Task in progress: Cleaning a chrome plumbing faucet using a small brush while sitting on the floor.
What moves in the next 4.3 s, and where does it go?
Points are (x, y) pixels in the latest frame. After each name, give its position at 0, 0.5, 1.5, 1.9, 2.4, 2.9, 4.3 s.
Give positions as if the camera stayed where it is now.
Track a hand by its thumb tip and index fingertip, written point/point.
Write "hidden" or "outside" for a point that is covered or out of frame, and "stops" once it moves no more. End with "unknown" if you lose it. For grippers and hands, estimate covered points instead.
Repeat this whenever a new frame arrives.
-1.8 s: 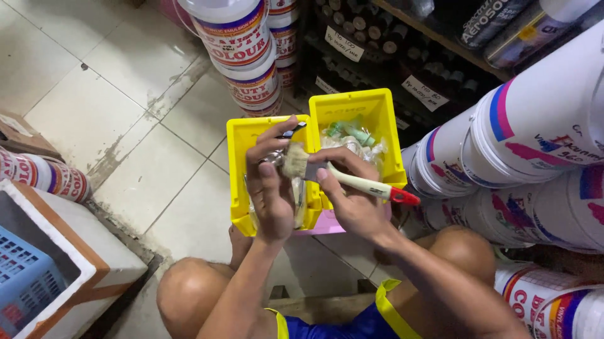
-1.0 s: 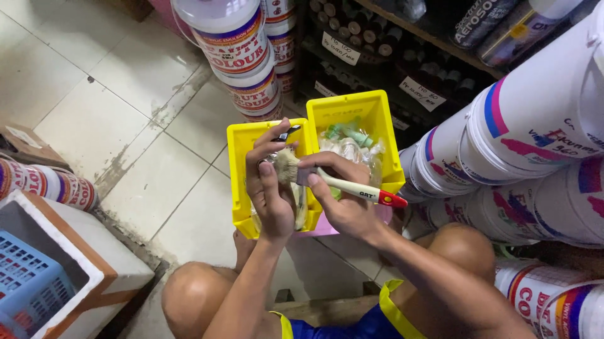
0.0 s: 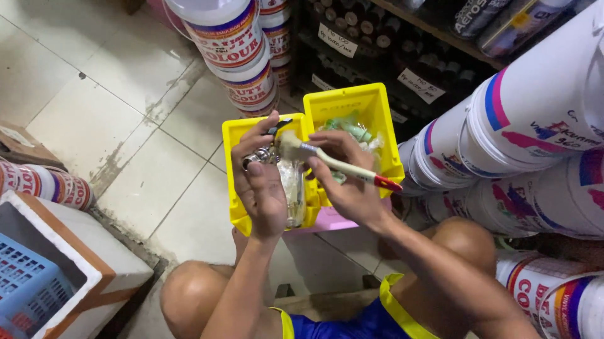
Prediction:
paintbrush with red-tipped cream handle: (335, 163) (333, 179) (340, 178) (338, 179) (333, 190) (329, 179) (340, 177)
right hand: (308, 158)/(307, 135) (318, 176)/(303, 168) (333, 164)/(313, 160) (329, 166)/(308, 162) (324, 177)/(301, 175) (321, 166)/(298, 164) (335, 161)/(312, 161)

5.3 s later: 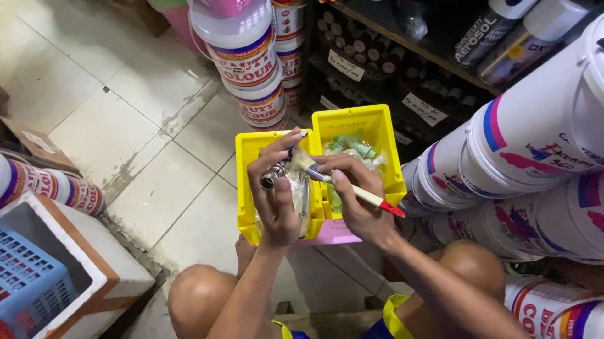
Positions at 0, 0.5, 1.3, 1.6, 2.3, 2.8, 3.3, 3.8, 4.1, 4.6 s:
chrome faucet with black lever: (282, 167) (283, 159) (276, 162) (278, 163) (297, 152) (302, 158) (283, 151) (273, 154) stops
paintbrush with red-tipped cream handle: (343, 185) (342, 193) (338, 189) (339, 190) (357, 175) (361, 172) (356, 175) (318, 186) (315, 190) (324, 182)
left hand: (280, 179)/(290, 153) (286, 176)/(290, 144) (272, 166)/(277, 150) (277, 164)/(281, 150) (301, 164)/(299, 133) (309, 169)/(303, 132) (300, 162)/(283, 129) (288, 162)/(274, 136) (284, 161)/(268, 137) (281, 162)/(265, 138)
right hand: (340, 172)/(322, 171) (336, 179)/(318, 176) (331, 176)/(313, 170) (329, 178)/(313, 172) (336, 156)/(326, 157) (341, 152)/(332, 158) (343, 166)/(348, 149) (301, 180)/(298, 178) (298, 181)/(292, 179) (305, 170)/(302, 162)

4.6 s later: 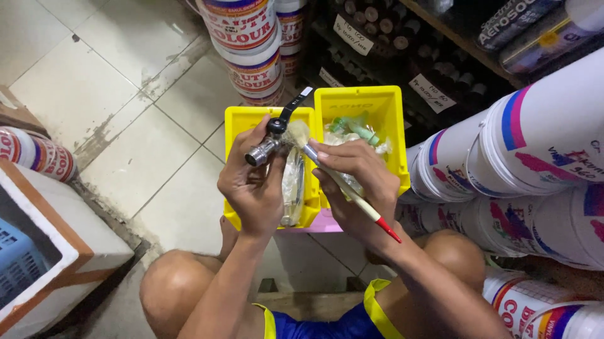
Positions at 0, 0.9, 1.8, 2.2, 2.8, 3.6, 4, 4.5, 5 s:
chrome faucet with black lever: (275, 139) (285, 139) (280, 134) (283, 132) (285, 125) (286, 129) (294, 132) (296, 130) (293, 138)
paintbrush with red-tipped cream handle: (338, 181) (332, 195) (329, 179) (332, 178) (337, 159) (350, 158) (357, 174) (352, 185) (342, 192)
left hand: (285, 151)/(268, 123) (300, 150)/(280, 121) (293, 147)/(272, 113) (293, 145)/(273, 110) (290, 139)/(270, 107) (292, 144)/(276, 114) (300, 148)/(287, 118) (304, 147)/(293, 117) (303, 148)/(310, 133)
right hand: (317, 165)/(314, 156) (311, 185)/(308, 184) (316, 176)/(318, 164) (320, 172)/(321, 159) (325, 150)/(325, 138) (332, 150)/(334, 140) (340, 160)/(344, 146) (333, 169)/(337, 154) (324, 187)/(323, 175)

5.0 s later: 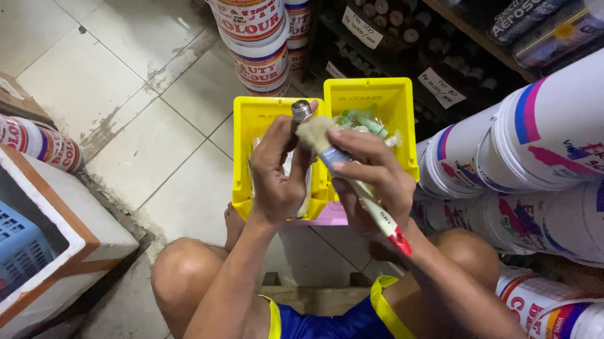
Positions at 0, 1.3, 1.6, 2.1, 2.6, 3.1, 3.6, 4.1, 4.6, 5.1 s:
chrome faucet with black lever: (303, 127) (315, 139) (311, 144) (305, 156) (306, 164) (343, 194) (329, 180) (313, 132) (309, 130) (314, 138)
paintbrush with red-tipped cream handle: (353, 183) (391, 157) (390, 157) (386, 160) (381, 142) (356, 131) (388, 140) (365, 167) (374, 160) (393, 142)
left hand: (313, 138)/(321, 123) (320, 148)/(332, 132) (345, 171)/(337, 129) (304, 168)/(318, 109) (302, 191)/(325, 112) (345, 213)/(353, 135) (340, 187)/(324, 127) (313, 147)/(309, 120) (296, 142)/(308, 113) (296, 151)/(305, 129)
right hand: (334, 177)/(333, 165) (368, 159)/(357, 150) (368, 162)/(357, 152) (370, 165)/(359, 156) (373, 154)/(375, 131) (361, 142)/(347, 105) (371, 144)/(356, 130) (351, 177)/(325, 167) (350, 164)/(360, 142) (383, 154)/(376, 137)

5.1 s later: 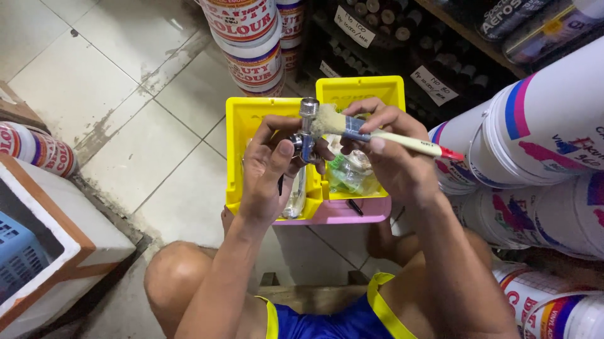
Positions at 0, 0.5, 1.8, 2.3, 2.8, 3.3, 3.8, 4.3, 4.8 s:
chrome faucet with black lever: (306, 135) (341, 156) (310, 128) (303, 125) (304, 125) (304, 125) (304, 126) (303, 123) (289, 122)
paintbrush with red-tipped cream handle: (383, 137) (384, 119) (400, 124) (387, 124) (388, 124) (388, 123) (388, 124) (390, 127) (371, 143)
left hand: (287, 147)/(297, 126) (322, 167)/(328, 148) (318, 151)/(302, 113) (314, 148)/(295, 112) (316, 150)/(296, 112) (316, 150)/(297, 113) (316, 150)/(297, 114) (309, 143)/(299, 114) (284, 131)/(283, 107)
right hand: (374, 149)/(367, 132) (389, 128)/(381, 98) (386, 133)/(388, 121) (376, 132)/(377, 122) (376, 130)/(378, 119) (377, 129)/(379, 119) (378, 129)/(378, 120) (373, 134)/(375, 123) (347, 149)/(347, 139)

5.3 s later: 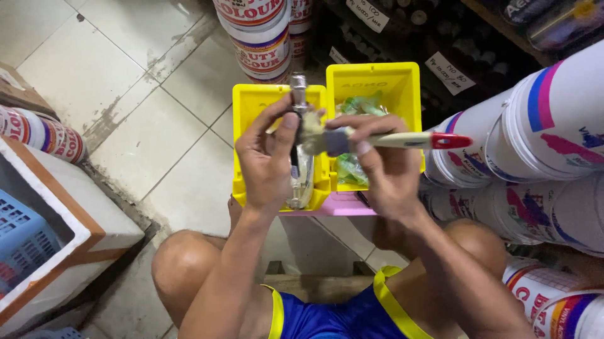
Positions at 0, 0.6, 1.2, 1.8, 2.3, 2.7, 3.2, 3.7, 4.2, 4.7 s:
chrome faucet with black lever: (299, 113) (327, 120) (319, 113) (313, 113) (311, 114) (313, 115) (314, 113) (298, 115) (300, 116) (320, 119)
paintbrush with red-tipped cream handle: (381, 140) (417, 127) (396, 138) (399, 132) (399, 131) (401, 123) (405, 125) (388, 133) (388, 136) (412, 128)
left hand: (295, 123)/(295, 98) (323, 136)/(324, 108) (328, 132)/(318, 102) (319, 131)/(310, 104) (316, 132)/(308, 105) (318, 133)/(309, 105) (321, 134)/(310, 102) (300, 128)/(291, 100) (296, 128)/(294, 104) (317, 138)/(316, 109)
right hand: (353, 147)/(357, 135) (397, 128)/(402, 115) (371, 143)/(377, 131) (376, 136)/(378, 124) (375, 134)/(377, 125) (383, 129)/(383, 119) (386, 128)/(387, 116) (363, 138)/(364, 126) (363, 141)/(365, 128) (389, 128)/(394, 116)

